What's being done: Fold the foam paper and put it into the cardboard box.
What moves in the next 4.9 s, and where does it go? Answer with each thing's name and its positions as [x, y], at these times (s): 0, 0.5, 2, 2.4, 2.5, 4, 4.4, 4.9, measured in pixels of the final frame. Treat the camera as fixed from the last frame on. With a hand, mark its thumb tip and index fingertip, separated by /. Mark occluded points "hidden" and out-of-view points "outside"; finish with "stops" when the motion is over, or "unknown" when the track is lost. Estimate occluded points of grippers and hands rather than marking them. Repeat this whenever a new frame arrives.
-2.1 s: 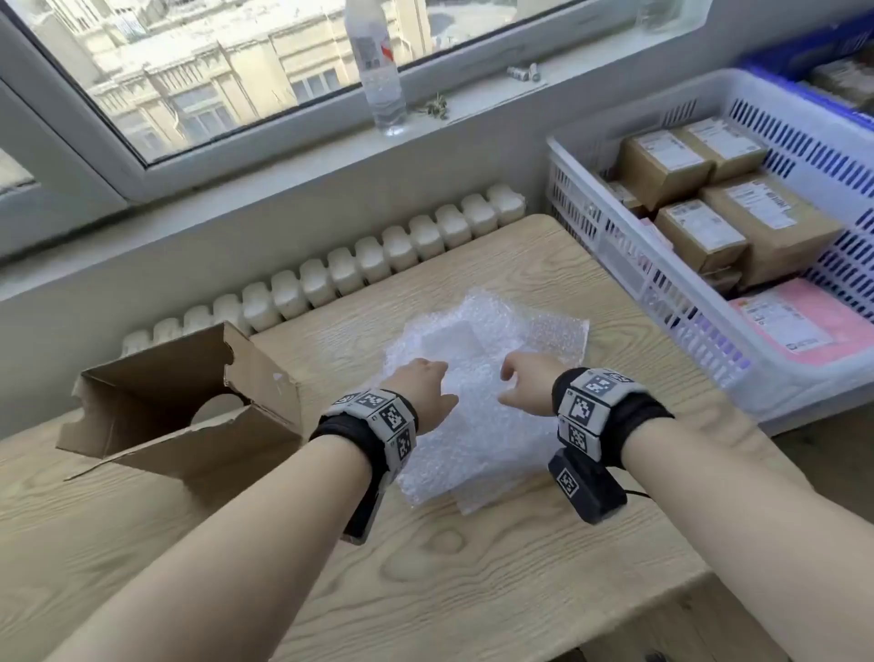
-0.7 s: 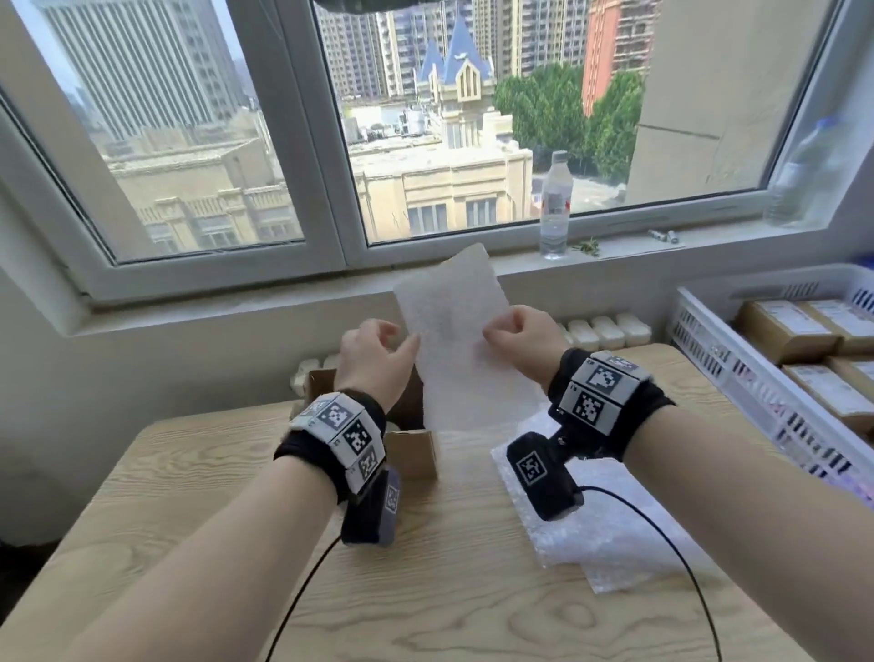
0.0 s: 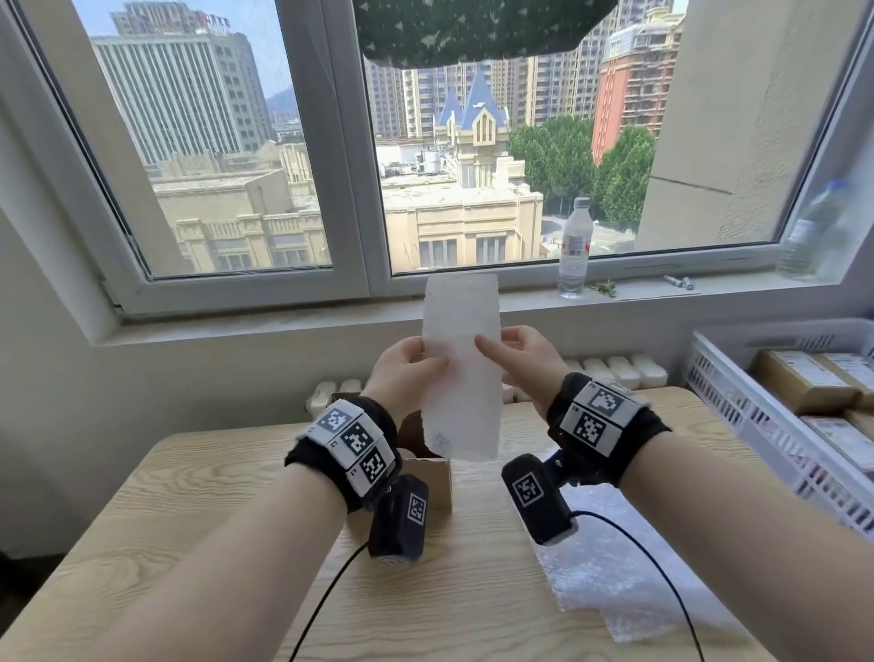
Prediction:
open brown cardboard box: [423, 471] [423, 471] [423, 471] [400, 454] [396, 453] [392, 562] [372, 583] [362, 573]
white foam wrap sheet: [460, 366] [475, 374] [450, 376] [454, 396] [452, 399] hidden hidden hidden
left hand: [443, 360]/[450, 347] [451, 344]/[457, 321] [444, 365]/[442, 362] [405, 440]/[391, 408] [387, 462]/[387, 425] [387, 647]/[415, 615] outside/[407, 638] [381, 641]/[408, 621]
right hand: [474, 336]/[493, 335] [501, 336]/[485, 321] [456, 384]/[443, 373] [458, 402]/[477, 371] [456, 401]/[475, 371] [451, 567]/[459, 588] unknown

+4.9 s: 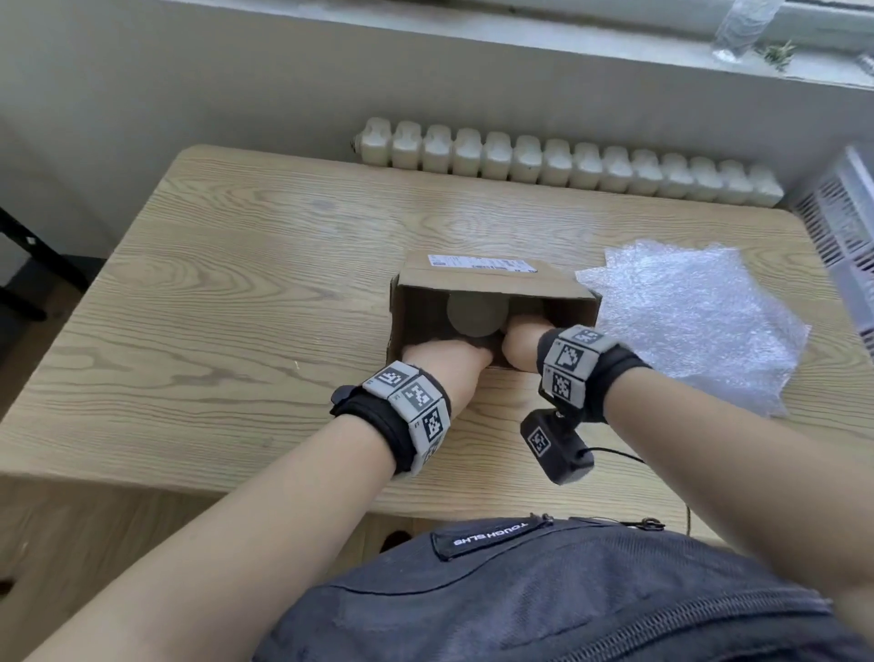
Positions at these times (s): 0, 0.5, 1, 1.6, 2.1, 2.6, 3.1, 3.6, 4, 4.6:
open brown cardboard box: [485, 307] [485, 273] [473, 247] [500, 270] stops
white foam wrap sheet: [690, 321] [690, 321] [690, 321] [690, 321] [823, 193] [798, 155] [853, 66] [807, 79] [767, 89] [738, 115]
left hand: [462, 372]/[482, 363] [457, 329]/[500, 311] [541, 295]/[568, 261] [669, 327]/[675, 296] [713, 149]/[636, 75] [675, 78]/[648, 74] [714, 4]/outside [741, 55]/[706, 59] [697, 56]/[714, 47] [669, 104]/[686, 17]
right hand: [508, 342]/[510, 341] [515, 305]/[515, 329] [616, 308]/[605, 301] [694, 339]/[687, 331] outside [852, 104]/[845, 103] [825, 57]/[834, 67] [758, 70]/[726, 65] [753, 66]/[766, 42] [706, 100]/[719, 31]

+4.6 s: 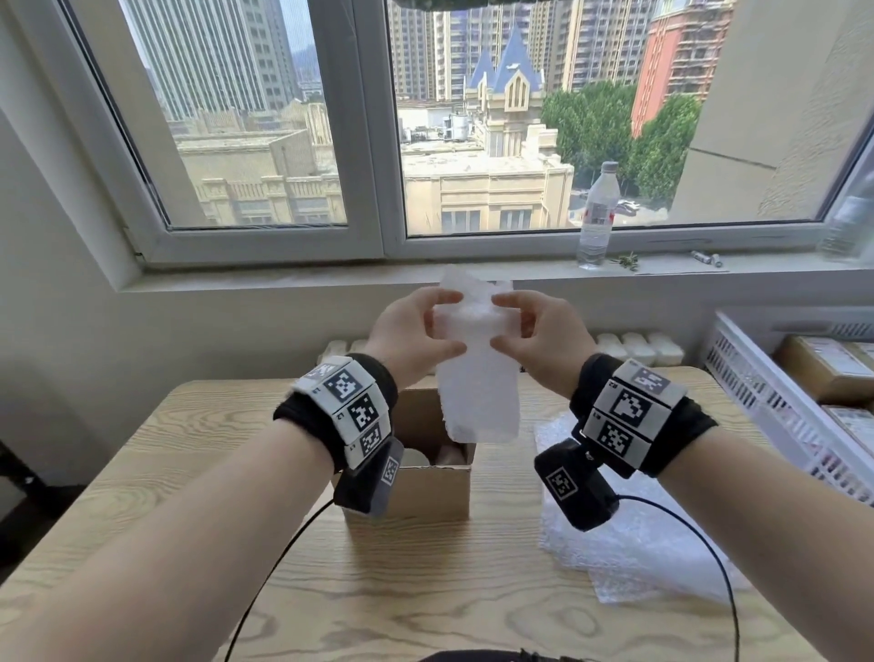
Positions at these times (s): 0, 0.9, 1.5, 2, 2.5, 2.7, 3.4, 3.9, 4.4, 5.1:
open brown cardboard box: [421, 461] [421, 461] [421, 461] [403, 468] [414, 479] [415, 482] [424, 474] [423, 473] [414, 451] [417, 470]
white foam wrap sheet: [478, 358] [437, 330] [363, 386] [376, 393] [359, 465] [363, 475] [361, 469] [363, 474] [365, 460] [365, 460]
left hand: [465, 342]/[462, 293] [436, 309]/[436, 315] [366, 384]/[347, 342] [346, 457]/[343, 438] [345, 489]/[335, 488] [346, 492]/[332, 493] [347, 494]/[331, 495] [344, 490]/[332, 490] [343, 466]/[347, 461] [544, 474]/[557, 471]
right hand: [489, 337]/[488, 296] [452, 313]/[452, 316] [353, 371]/[373, 354] [377, 367]/[376, 362] [363, 454]/[365, 449] [369, 473]/[368, 469] [367, 489]/[376, 482] [370, 479]/[375, 483] [397, 459]/[385, 460] [622, 517]/[604, 505]

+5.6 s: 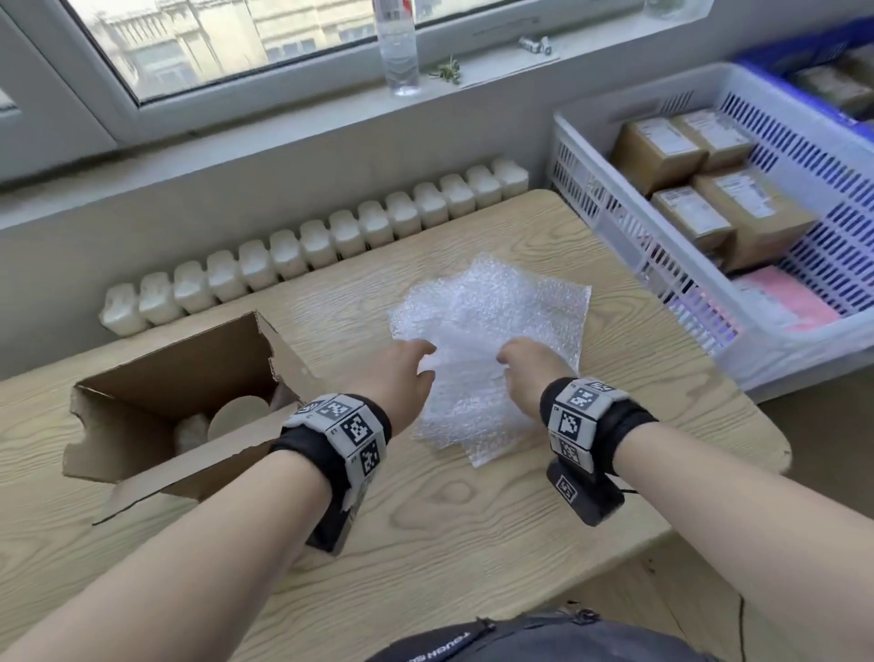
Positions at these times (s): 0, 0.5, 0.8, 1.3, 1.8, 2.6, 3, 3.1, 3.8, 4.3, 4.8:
white foam wrap sheet: [478, 348] [469, 281] [400, 273] [355, 293] [262, 262] [144, 348] [166, 354] [175, 358] [231, 413] [235, 410] [232, 423]
left hand: [432, 364]/[432, 336] [407, 240]/[386, 221] [311, 220]/[299, 208] [256, 281]/[240, 257] [123, 286]/[108, 262] outside outside [24, 402]/outside [233, 445]/[222, 433] [250, 454]/[242, 440] [263, 471]/[249, 455]
right hand: [517, 371]/[504, 374] [509, 195]/[491, 188] [463, 238]/[483, 187] [395, 220]/[394, 192] [267, 168]/[305, 138] [126, 358]/[139, 327] [174, 352]/[182, 276] [196, 344]/[182, 288] [260, 406]/[250, 378] [244, 432]/[258, 410] [259, 447]/[277, 431]

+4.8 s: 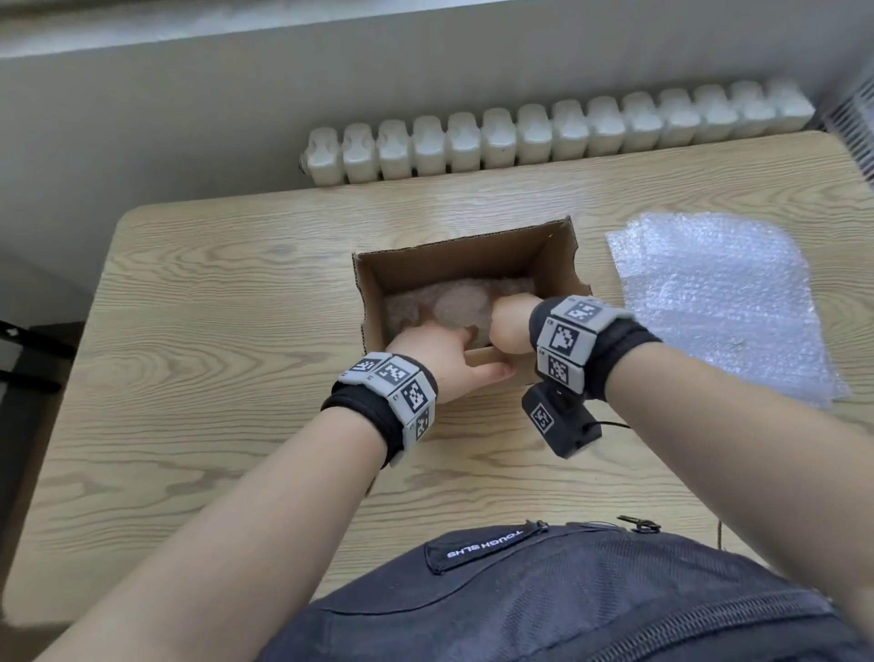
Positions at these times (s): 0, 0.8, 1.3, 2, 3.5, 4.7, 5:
white foam wrap sheet: [451, 307] [451, 304] [475, 303] stops
white foam wrap sheet: [724, 300] [724, 300] [724, 300] [737, 316] [764, 260] [761, 189] [797, 177]
left hand: [516, 368]/[471, 344] [497, 353]/[455, 335] [611, 393]/[611, 340] [684, 320]/[666, 293] [725, 195]/[740, 175] [691, 121]/[687, 113] [750, 82]/[668, 80]
right hand: [493, 340]/[497, 329] [504, 314]/[505, 316] [646, 376]/[632, 359] [827, 350]/[834, 318] [858, 260]/outside [871, 175]/outside outside

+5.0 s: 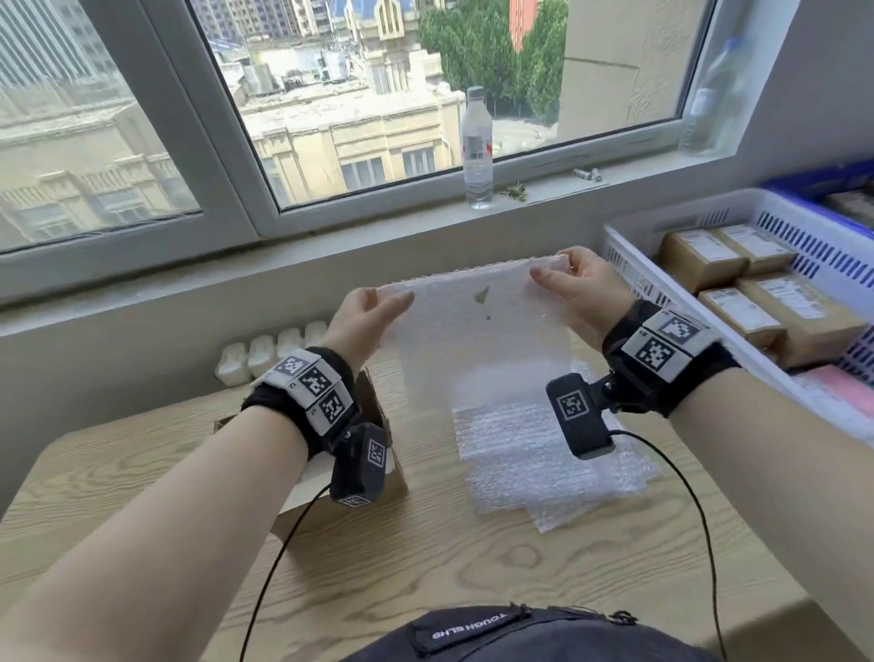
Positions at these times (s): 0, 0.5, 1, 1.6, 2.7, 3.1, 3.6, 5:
white foam wrap sheet: [481, 332] [428, 334] [368, 373] [284, 430] [304, 455] [305, 456] [302, 452] [324, 455]
left hand: [411, 295]/[390, 295] [368, 309]/[366, 301] [257, 325]/[315, 372] [230, 440]/[213, 412] [316, 476]/[314, 480] [347, 516]/[320, 487] [347, 502]/[318, 475] [494, 446]/[474, 421]
right hand: [525, 273]/[546, 271] [475, 316]/[466, 317] [420, 354]/[403, 338] [353, 398]/[347, 389] [325, 466]/[319, 448] [329, 467]/[330, 449] [326, 456]/[332, 450] [604, 441]/[604, 432]

